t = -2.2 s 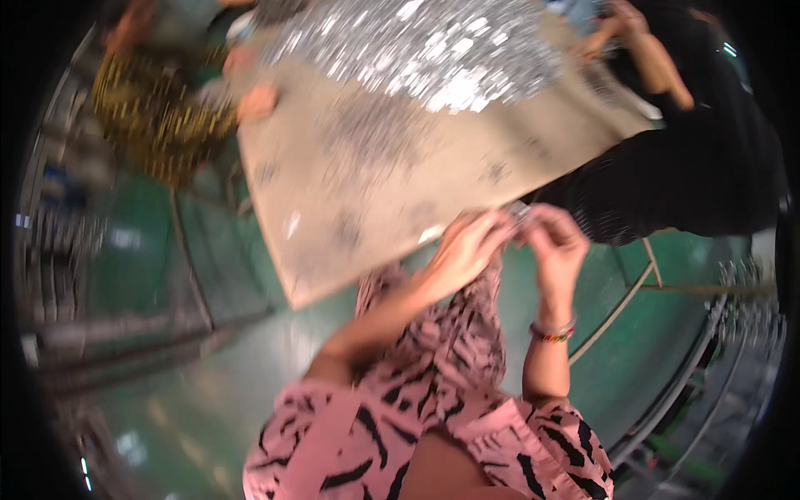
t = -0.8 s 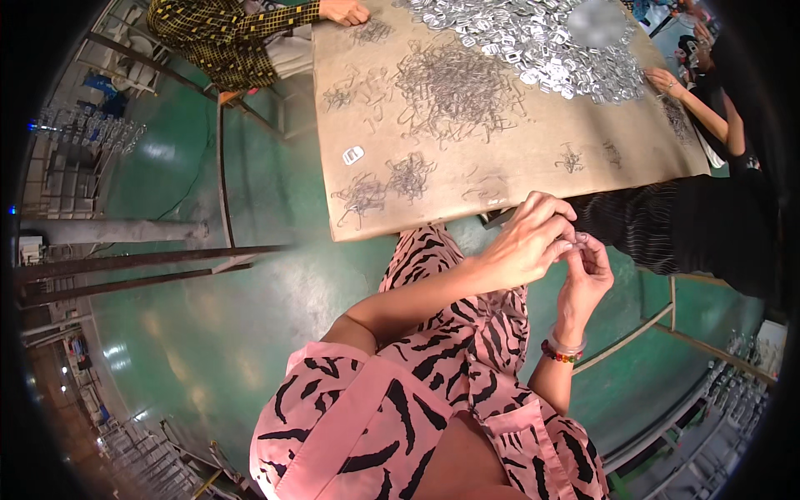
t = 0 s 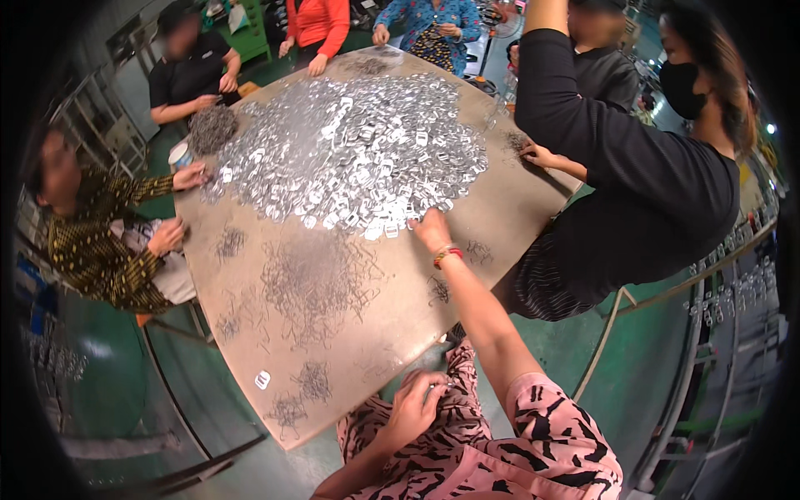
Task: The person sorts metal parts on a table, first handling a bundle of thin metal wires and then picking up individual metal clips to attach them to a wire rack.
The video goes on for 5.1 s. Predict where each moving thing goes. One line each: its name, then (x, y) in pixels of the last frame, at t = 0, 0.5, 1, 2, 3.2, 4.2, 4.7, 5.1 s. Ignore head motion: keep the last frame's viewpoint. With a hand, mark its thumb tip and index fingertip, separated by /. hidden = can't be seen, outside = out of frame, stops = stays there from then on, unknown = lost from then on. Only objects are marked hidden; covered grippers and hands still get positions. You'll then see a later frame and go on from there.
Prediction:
chain of metal clips linked by wire hooks: (440, 387) (443, 376) (446, 363) (422, 387) (413, 427) (440, 416) hidden hidden
silver metal clip: (414, 224) (438, 287) (452, 351) (424, 372) hidden hidden hidden hidden
left hand: (442, 385)/(442, 381) (439, 376)/(437, 370) (440, 370)/(438, 365) (404, 370)/(400, 364) (392, 432)/(391, 428) (435, 418)/(433, 416) (430, 400)/(428, 398) (438, 402)/(436, 400)
right hand: (410, 216)/(423, 219) (445, 297)/(441, 278) (459, 359)/(460, 345) (428, 380)/(429, 369) (418, 348)/(436, 338) (418, 224)/(423, 226) (418, 227)/(421, 213) (424, 235)/(424, 225)

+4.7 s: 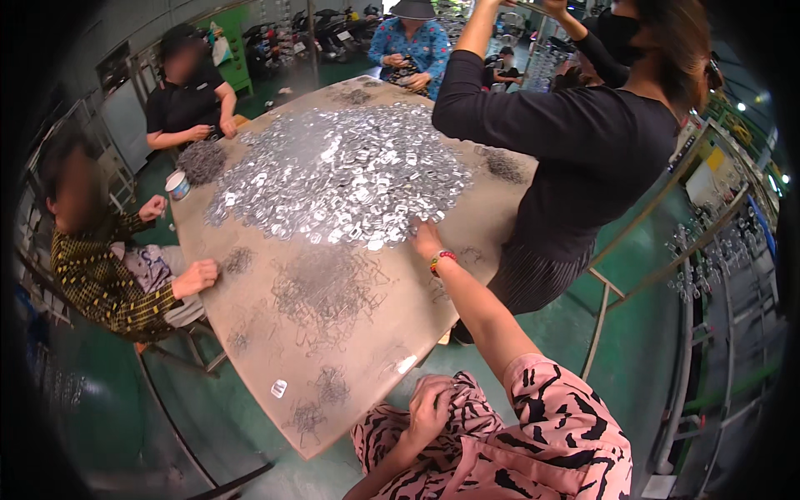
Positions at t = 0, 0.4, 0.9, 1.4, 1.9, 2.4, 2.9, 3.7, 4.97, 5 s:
chain of metal clips linked by wire hooks: hidden hidden hidden (465, 356) (462, 357) (465, 371) (459, 369) (481, 360) (486, 364) (487, 364)
silver metal clip: hidden hidden (455, 318) (465, 342) (483, 337) (488, 339) (490, 339) (499, 340) (503, 353) (503, 354)
left hand: (450, 386)/(448, 384) (457, 387)/(456, 384) (467, 379)/(463, 374) (462, 360)/(459, 357) (377, 298)/(371, 298) (306, 312)/(306, 313) (281, 366)/(280, 365) (273, 352)/(269, 349) (288, 374)/(287, 369) (294, 374)/(294, 368)
right hand: (412, 238)/(414, 225) (418, 245)/(416, 236) (462, 320)/(458, 310) (473, 344)/(473, 335) (495, 340)/(495, 330) (496, 342)/(496, 331) (500, 342)/(500, 331) (508, 341)/(508, 330) (513, 356)/(516, 345) (512, 357)/(516, 346)

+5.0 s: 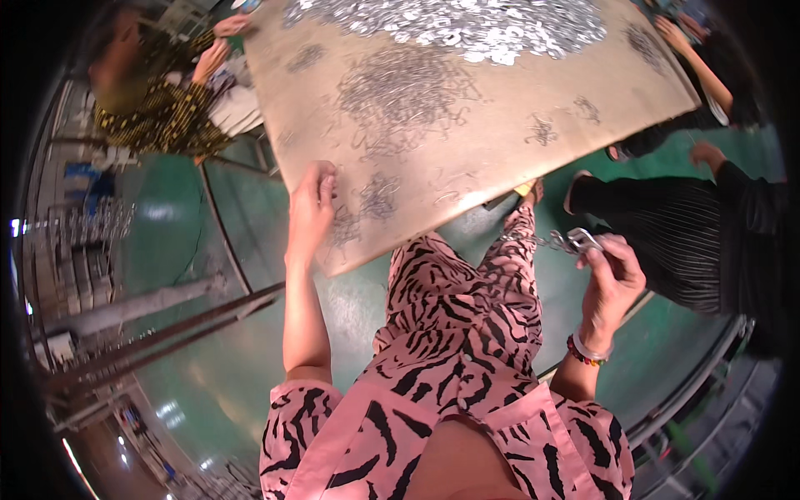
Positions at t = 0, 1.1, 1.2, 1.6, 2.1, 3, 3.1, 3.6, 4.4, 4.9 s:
chain of metal clips linked by wire hooks: (559, 242) (535, 246) (541, 241) (548, 248) (552, 259) (559, 238) (559, 240) (563, 232) (565, 249) (528, 242)
silver metal clip: (582, 240) (546, 247) (552, 244) (559, 250) (560, 258) (566, 238) (567, 239) (569, 235) (576, 244) (566, 233)
left hand: (333, 178)/(335, 172) (523, 141)/(521, 134) (528, 139)/(523, 132) (489, 131)/(485, 124) (507, 150)/(502, 147) (536, 115)/(535, 109) (537, 117)/(535, 111) (537, 90)/(537, 86) (538, 90)/(533, 86) (307, 217)/(307, 213)
right hand: (590, 251)/(602, 240) (551, 256)/(560, 243) (558, 255)/(567, 244) (564, 260)/(573, 249) (563, 268)/(572, 257) (567, 249)/(576, 239) (570, 250)/(578, 240) (573, 246)/(581, 236) (580, 254)/(588, 246) (575, 242)/(580, 232)

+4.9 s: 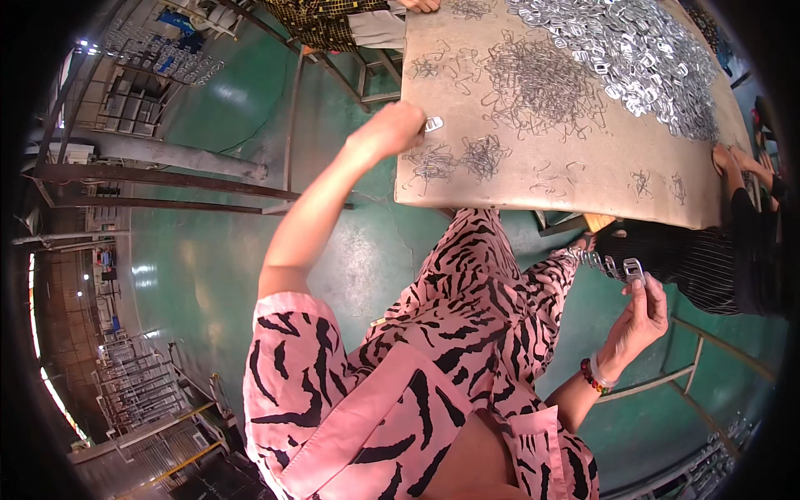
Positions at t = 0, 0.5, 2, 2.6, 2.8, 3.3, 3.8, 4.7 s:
chain of metal clips linked by wire hooks: (600, 261) (609, 271) (611, 257) (641, 253) (647, 250) (646, 228) (637, 225) (620, 219)
silver metal clip: (634, 270) (645, 275) (631, 257) (642, 251) hidden hidden hidden hidden
silver metal clip: hidden hidden hidden hidden hidden hidden (636, 111) (632, 210)
left hand: (413, 137)/(414, 135) (424, 88)/(422, 81) (505, 83)/(506, 80) (635, 254)/(638, 245) (644, 247)/(645, 241) (629, 234)/(632, 231) (601, 246)/(605, 241) (619, 226)/(618, 218)
right hand: (637, 281)/(645, 274) (648, 287)/(657, 279) (637, 268)/(644, 263) (635, 260)/(645, 254) (639, 258)/(648, 252) (660, 212)/(662, 197) (632, 108)/(637, 109) (637, 222)/(643, 210)

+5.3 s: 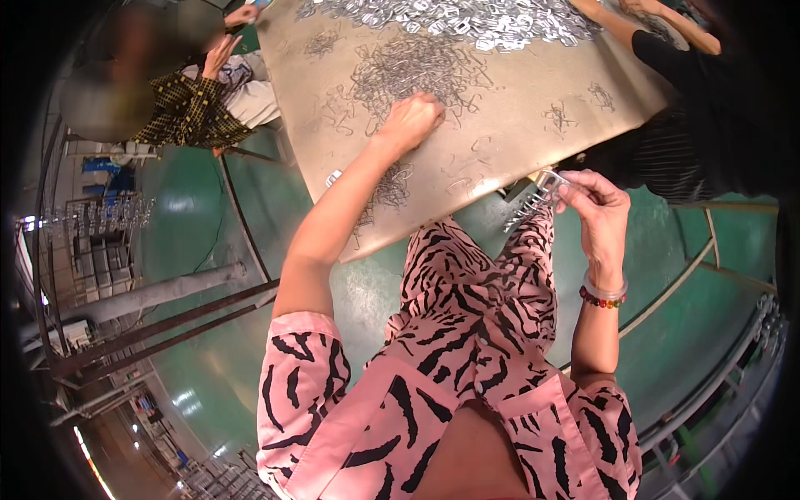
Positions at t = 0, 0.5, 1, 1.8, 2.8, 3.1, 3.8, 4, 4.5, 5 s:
chain of metal clips linked by wire hooks: (530, 205) (536, 196) (541, 202) hidden (548, 189) (526, 194) (541, 208) (555, 204) (551, 189) (545, 189)
silver metal clip: hidden hidden hidden (523, 48) (555, 171) (545, 195) (572, 191) (585, 187) (580, 177) (583, 175)
left hand: (440, 117)/(435, 115) (513, 137)/(513, 129) (555, 171)/(557, 162) (526, 200)/(529, 196) (543, 193)/(541, 186) (498, 162)/(500, 152) (416, 97)/(418, 90) (357, 169)/(351, 168) (438, 136)/(435, 131) (415, 100)/(417, 88)
right hand: (563, 188)/(562, 176) (570, 184)/(573, 166) (563, 184)/(567, 171) (513, 48)/(521, 50) (563, 182)/(564, 166) (558, 202)/(562, 189) (582, 200)/(585, 183) (598, 194)/(605, 175) (592, 185)/(604, 175) (596, 179)/(603, 173)

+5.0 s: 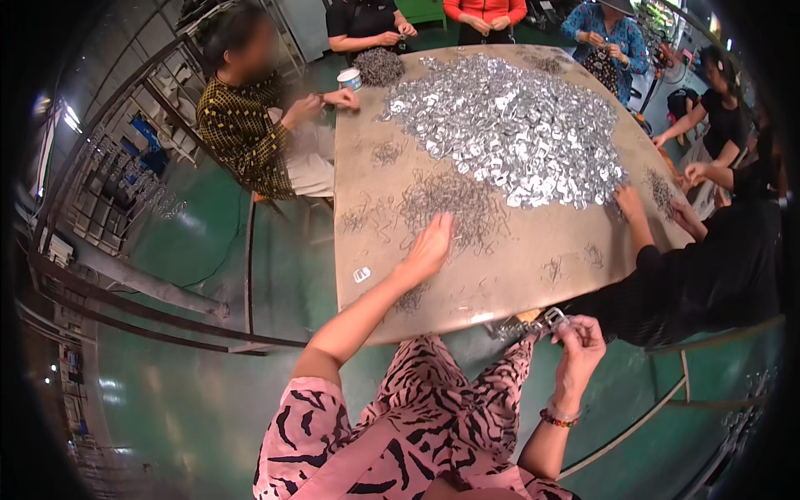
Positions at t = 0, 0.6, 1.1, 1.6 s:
chain of metal clips linked by wire hooks: (525, 326) (544, 331) (538, 336) hidden
left hand: (445, 235)/(449, 226) (539, 331)/(541, 325) (535, 330)/(537, 326) (526, 325)/(527, 325)
right hand: (566, 322)/(573, 318) (544, 333)/(549, 327) (546, 336)/(548, 329) (533, 221)/(536, 220)

